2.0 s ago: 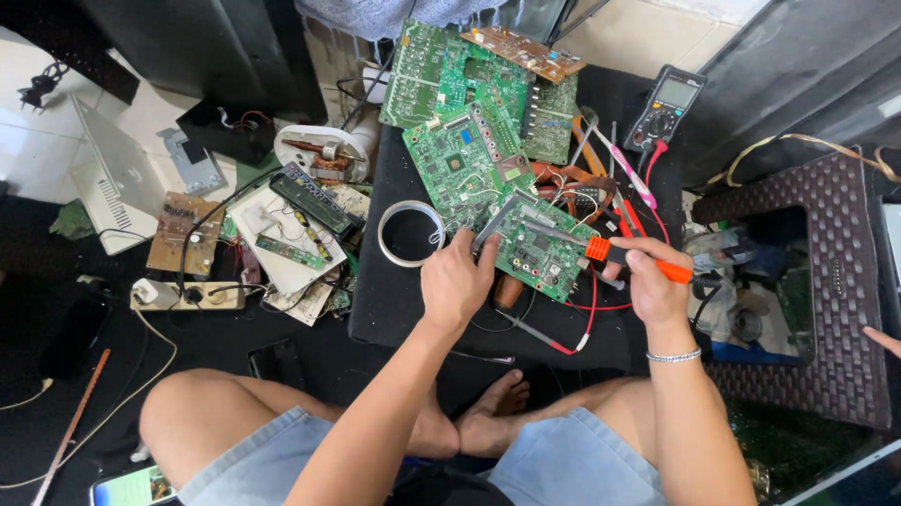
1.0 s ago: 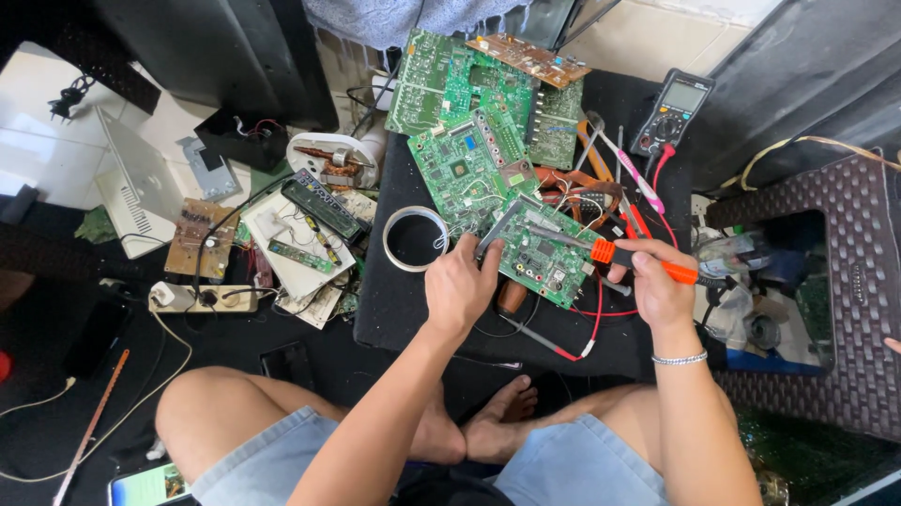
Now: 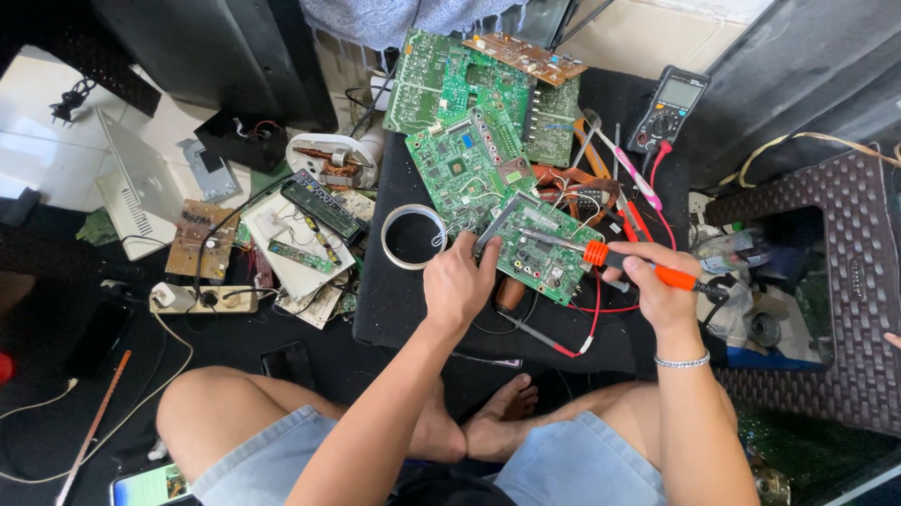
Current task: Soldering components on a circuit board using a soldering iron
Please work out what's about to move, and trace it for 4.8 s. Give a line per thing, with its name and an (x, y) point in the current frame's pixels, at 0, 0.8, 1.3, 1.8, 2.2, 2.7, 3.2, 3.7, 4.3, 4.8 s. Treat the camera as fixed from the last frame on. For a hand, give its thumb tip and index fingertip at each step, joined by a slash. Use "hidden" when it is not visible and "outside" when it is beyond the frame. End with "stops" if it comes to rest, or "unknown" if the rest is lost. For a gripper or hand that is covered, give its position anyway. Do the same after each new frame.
orange and black soldering iron: (601, 254) (606, 251) (603, 253) (602, 251) (602, 254) (601, 254) (603, 253) (607, 252) (627, 245) (650, 244)
left hand: (496, 244)/(476, 256) (497, 244)/(476, 256) (497, 246)/(477, 258) (497, 245)/(476, 258) (496, 245)/(475, 257) (497, 245)/(477, 257) (497, 246)/(478, 258) (498, 245)/(478, 257) (500, 247)/(479, 256) (491, 253)/(499, 246)
right hand: (617, 262)/(603, 247) (629, 257)/(612, 245) (623, 259)/(606, 245) (623, 258)/(606, 244) (623, 259)/(607, 245) (623, 261)/(605, 245) (624, 258)/(608, 246) (629, 257)/(612, 244) (658, 253)/(638, 234) (680, 256)/(665, 237)

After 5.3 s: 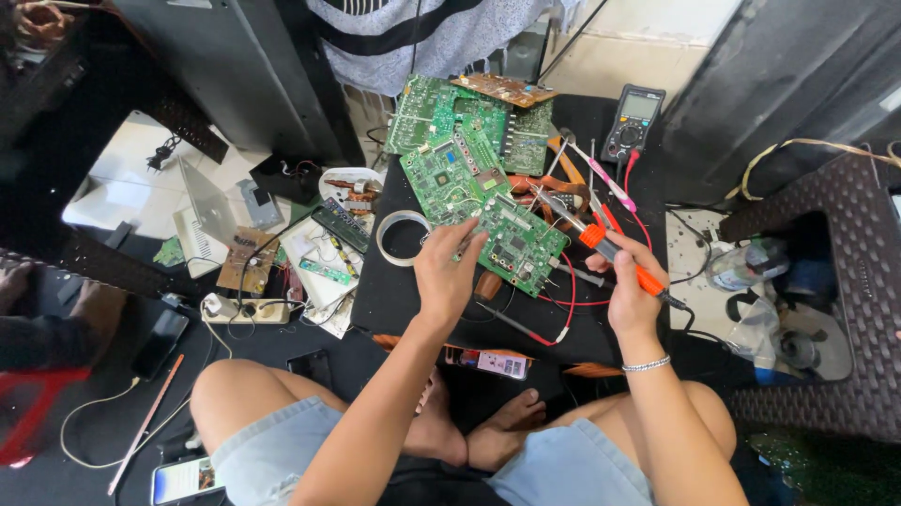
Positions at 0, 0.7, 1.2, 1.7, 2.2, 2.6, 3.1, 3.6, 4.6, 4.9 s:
orange and black soldering iron: (598, 240) (577, 250) (577, 249) (578, 252) (572, 246) (573, 243) (574, 241) (575, 242) (586, 235) (588, 238)
grey metal tweezers: (469, 238) (478, 238) (475, 244) (479, 247) (477, 247) (477, 248) (476, 247) (438, 259) (462, 234) (468, 237)
left hand: (488, 236)/(479, 222) (492, 239)/(482, 224) (492, 234)/(486, 225) (490, 235)/(488, 224) (491, 234)/(489, 228) (490, 236)/(488, 230) (489, 236)/(488, 229) (463, 237)/(462, 235) (467, 255)/(451, 244) (477, 259)/(462, 258)
right hand: (622, 251)/(608, 233) (601, 254)/(587, 242) (601, 257)/(588, 243) (603, 254)/(588, 244) (594, 245)/(579, 238) (591, 243)/(578, 236) (595, 240)/(582, 233) (595, 242)/(582, 235) (608, 232)/(594, 223) (612, 234)/(598, 225)

